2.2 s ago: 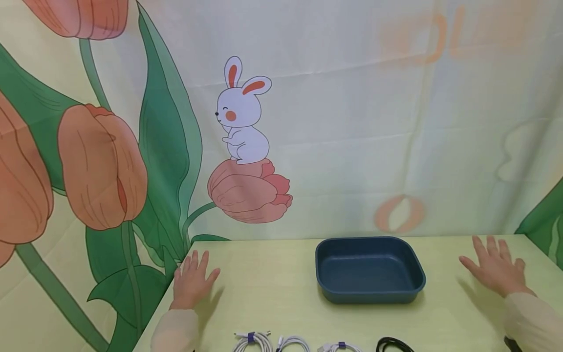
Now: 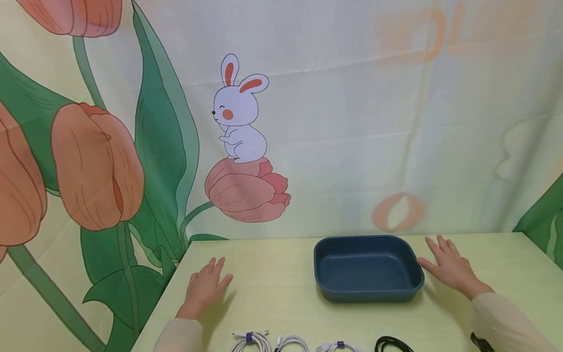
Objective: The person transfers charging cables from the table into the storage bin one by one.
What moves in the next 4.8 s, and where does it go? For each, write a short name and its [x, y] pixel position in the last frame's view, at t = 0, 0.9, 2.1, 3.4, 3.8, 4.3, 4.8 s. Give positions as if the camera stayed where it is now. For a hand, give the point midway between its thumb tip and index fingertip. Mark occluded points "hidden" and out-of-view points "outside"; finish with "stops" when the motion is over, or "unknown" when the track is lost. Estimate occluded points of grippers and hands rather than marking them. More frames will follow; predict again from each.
left hand: [228, 256] [230, 258] [231, 262] [228, 269] [228, 271] [230, 272] [233, 273]

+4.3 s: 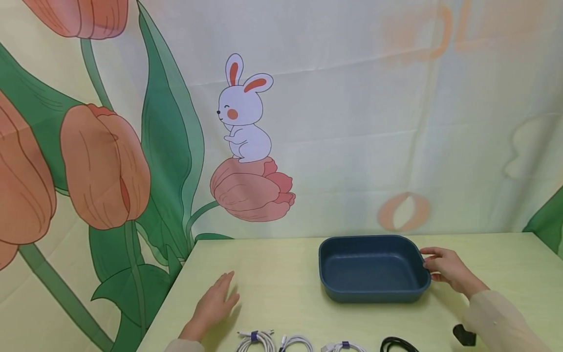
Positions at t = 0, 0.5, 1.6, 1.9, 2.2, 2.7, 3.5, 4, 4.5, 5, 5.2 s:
left hand: [235, 271] [239, 272] [251, 291] [252, 293] [253, 295] [254, 301] [256, 310] [258, 313] stops

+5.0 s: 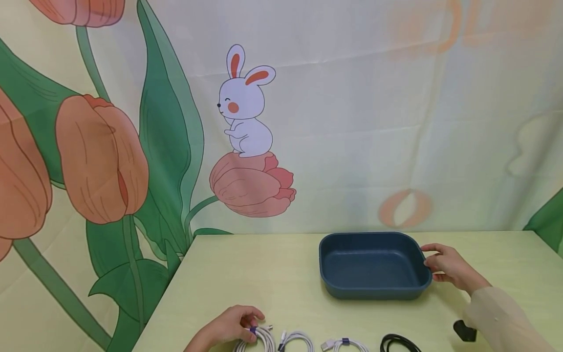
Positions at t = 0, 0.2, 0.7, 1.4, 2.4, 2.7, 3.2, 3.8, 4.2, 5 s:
coiled white charging cable with purple strap: [255, 342] [255, 342] [255, 342] [255, 342] [257, 340] [258, 338] [264, 332] [270, 322] [274, 314] [287, 302]
left hand: [257, 312] [257, 312] [257, 310] [256, 312] [259, 307] [259, 303] [262, 296] [266, 286] [268, 281] [277, 272]

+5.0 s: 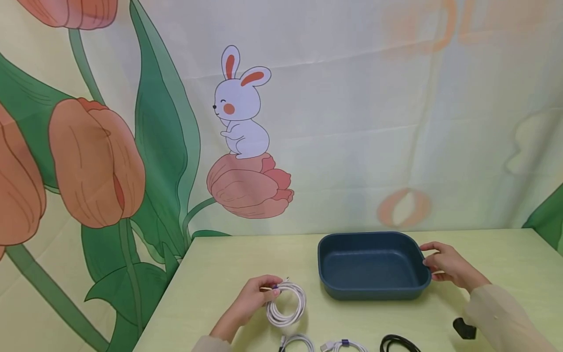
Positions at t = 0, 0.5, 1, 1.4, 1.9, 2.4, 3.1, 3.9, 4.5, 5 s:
coiled white charging cable with purple strap: [286, 304] [293, 297] [299, 289] [306, 281] [314, 274] [324, 269] [334, 263] [341, 264] [342, 269] [342, 271]
left hand: [276, 273] [280, 267] [286, 261] [291, 254] [299, 248] [307, 244] [315, 239] [324, 239] [329, 243] [332, 246]

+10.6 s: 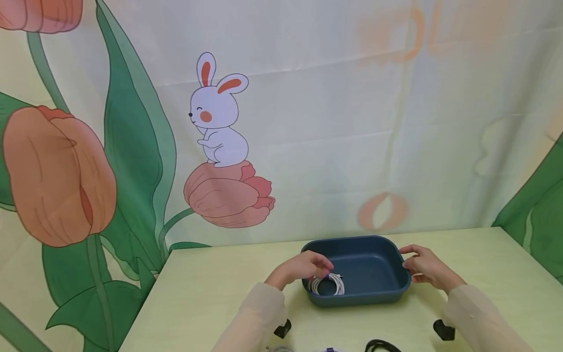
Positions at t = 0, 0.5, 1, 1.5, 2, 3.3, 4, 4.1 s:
left hand: [318, 262] [312, 266] [309, 273] [301, 283] [296, 293] [286, 315] [275, 319] [274, 320]

